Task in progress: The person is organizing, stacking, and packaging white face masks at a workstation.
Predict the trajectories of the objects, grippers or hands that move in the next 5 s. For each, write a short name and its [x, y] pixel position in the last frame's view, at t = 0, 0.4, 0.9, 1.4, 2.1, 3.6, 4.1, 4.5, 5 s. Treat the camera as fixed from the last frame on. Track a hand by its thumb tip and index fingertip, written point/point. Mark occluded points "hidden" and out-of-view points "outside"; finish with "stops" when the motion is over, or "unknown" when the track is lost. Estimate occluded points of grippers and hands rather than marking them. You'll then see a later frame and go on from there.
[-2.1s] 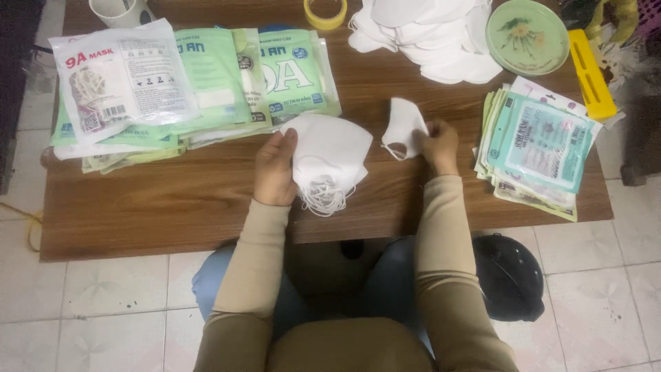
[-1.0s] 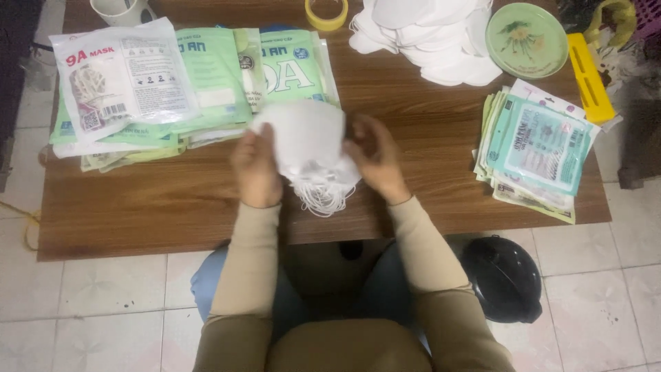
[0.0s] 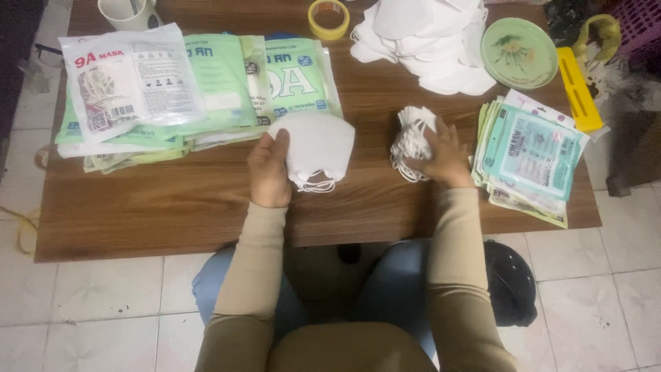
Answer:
bunch of white face masks: [315, 146] [322, 147] [325, 149] [325, 152] [338, 165] stops
thick stack of white face masks: [414, 143] [437, 138] stops
white face mask: hidden hidden hidden [422, 127] [343, 164] hidden hidden hidden hidden
left hand: [285, 128]/[286, 120] [292, 128]/[295, 121] [298, 132]/[301, 125] [309, 137]/[312, 132] [324, 142]/[325, 138] [323, 150]/[326, 138] [324, 151]/[327, 138] [324, 150]/[327, 139] [326, 141]/[324, 139]
right hand: [399, 166]/[416, 126] [449, 122]/[464, 112] [431, 142]/[446, 127] [436, 124]/[442, 119] [347, 151]/[351, 148] [431, 135]/[447, 127] [433, 135]/[450, 126] [433, 137]/[443, 130] [403, 137]/[416, 121]

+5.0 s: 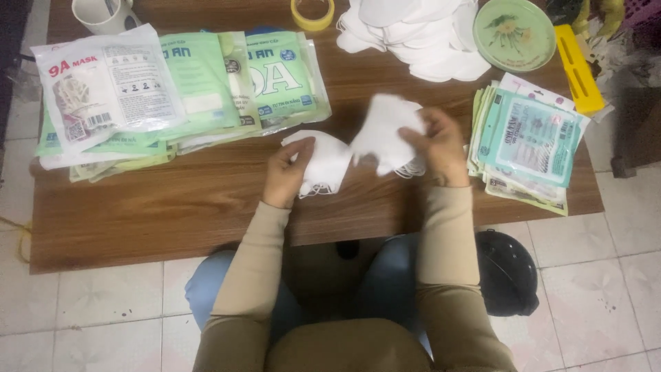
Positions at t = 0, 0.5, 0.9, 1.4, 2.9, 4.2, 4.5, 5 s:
bunch of white face masks: [323, 160] [334, 166] [332, 166] [331, 166] [333, 166] [334, 169] [339, 167] [328, 159]
white face mask: [387, 131] [338, 164] hidden hidden hidden hidden hidden hidden
left hand: [312, 140]/[311, 137] [314, 146]/[313, 145] [316, 145]/[314, 145] [315, 144]/[315, 144] [317, 144]/[316, 146] [319, 144]/[320, 147] [323, 145]/[323, 146] [304, 140]/[308, 138]
right hand: [391, 132]/[404, 114] [364, 144]/[362, 132] [416, 131]/[436, 115] [418, 133]/[439, 118] [424, 117]/[429, 117] [348, 148]/[348, 145] [422, 117]/[444, 109] [414, 132]/[433, 115]

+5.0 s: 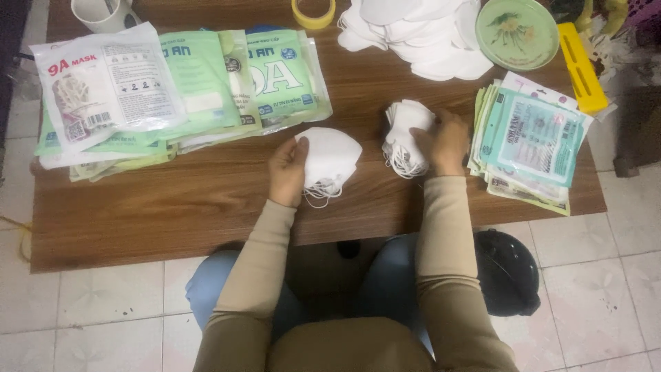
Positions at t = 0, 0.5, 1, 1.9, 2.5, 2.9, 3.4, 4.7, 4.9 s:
bunch of white face masks: [328, 158] [328, 158] [335, 166] [335, 164] [334, 165] [335, 165] [332, 163] [308, 149] [311, 150]
white face mask: hidden [392, 127] [340, 165] hidden hidden hidden hidden hidden hidden
white face mask: hidden hidden hidden hidden hidden hidden [422, 107] [310, 144] hidden
left hand: [305, 139]/[309, 137] [304, 138]/[309, 137] [317, 142]/[321, 141] [315, 143]/[318, 141] [315, 143]/[318, 142] [315, 142]/[318, 141] [311, 142]/[314, 140] [271, 130]/[277, 126] [275, 132]/[281, 128]
right hand: [416, 131]/[434, 114] [407, 119]/[412, 113] [346, 149]/[351, 145] [410, 129]/[432, 114] [414, 126]/[436, 112] [418, 126]/[434, 111] [425, 117]/[434, 111] [336, 170]/[346, 151] [337, 172]/[351, 159]

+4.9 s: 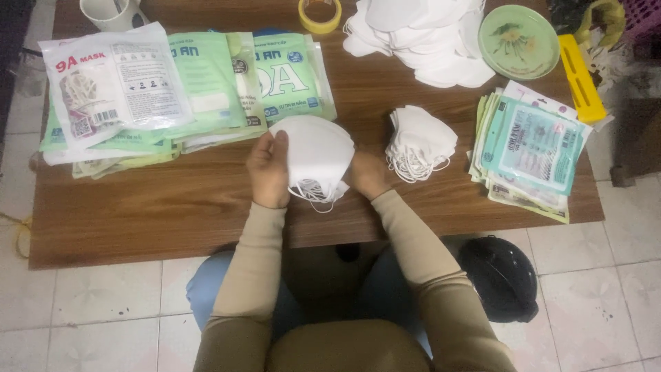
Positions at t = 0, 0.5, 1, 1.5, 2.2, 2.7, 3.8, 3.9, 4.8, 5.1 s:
bunch of white face masks: [314, 151] [318, 154] [319, 157] [333, 163] [325, 161] [327, 161] [336, 166] [335, 167] [321, 157] [320, 157]
thick stack of white face masks: [420, 141] [431, 136] [446, 131] stops
small stack of white face masks: [335, 190] [360, 165] [372, 151] [377, 146] stops
left hand: [279, 132]/[285, 129] [286, 136]/[291, 134] [299, 136]/[300, 132] [310, 140]/[313, 138] [308, 139]/[311, 137] [308, 140]/[311, 139] [317, 143]/[317, 141] [319, 145]/[319, 142] [302, 136]/[301, 130] [302, 137]/[302, 131]
right hand: [338, 173]/[352, 161] [365, 164]/[369, 144] [390, 143]/[396, 129] [345, 156]/[347, 149] [371, 152]/[377, 136] [373, 156]/[383, 136] [343, 153]/[344, 146] [339, 155]/[341, 147] [371, 155]/[381, 130] [371, 155]/[380, 135]

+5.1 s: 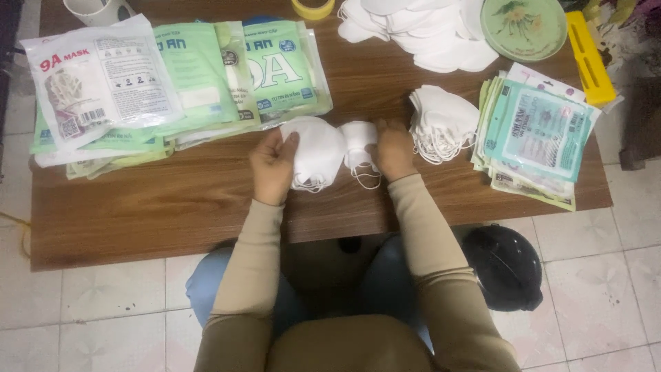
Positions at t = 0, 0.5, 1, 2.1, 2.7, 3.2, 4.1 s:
bunch of white face masks: [315, 151] [310, 149] [330, 162] [324, 157] [314, 155] [328, 160] [328, 159]
white face mask: hidden [368, 136] [335, 162] hidden hidden hidden hidden
white face mask: hidden hidden hidden hidden [357, 143] [333, 159] hidden
white face mask: hidden hidden hidden hidden hidden [368, 129] [362, 141]
left hand: [296, 131]/[295, 125] [294, 132]/[293, 127] [316, 137]/[313, 133] [305, 137]/[305, 133] [302, 134]/[302, 128] [315, 137]/[312, 133] [308, 146]/[316, 139]
right hand: [369, 147]/[378, 126] [385, 121]/[387, 116] [338, 146]/[342, 142] [362, 146]/[371, 138] [359, 145]/[364, 113] [330, 155]/[336, 141] [367, 145]/[380, 127]

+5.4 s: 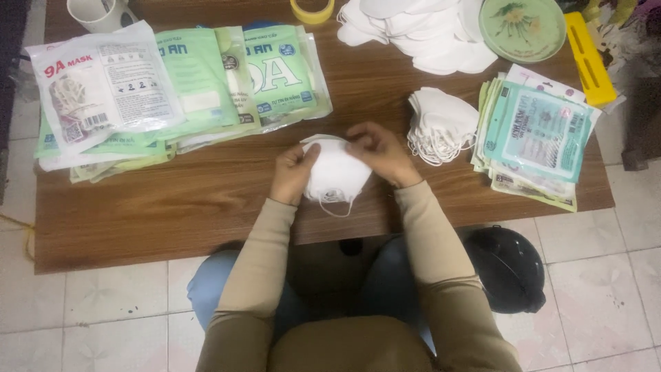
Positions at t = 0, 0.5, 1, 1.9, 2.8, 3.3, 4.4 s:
bunch of white face masks: [335, 169] [316, 169] [357, 142] [361, 146] stops
white face mask: [337, 168] [286, 133] [299, 146] [310, 155] [314, 156] [314, 157] [311, 152]
left hand: [321, 144]/[322, 145] [263, 132]/[273, 124] [274, 129]/[277, 122] [289, 136]/[300, 138] [291, 137]/[302, 138] stops
right hand: [347, 147]/[350, 131] [318, 163]/[323, 143] [363, 157]/[360, 139] [382, 134]/[375, 130] [370, 145]/[377, 125] [370, 148]/[376, 127] [369, 131]/[373, 123]

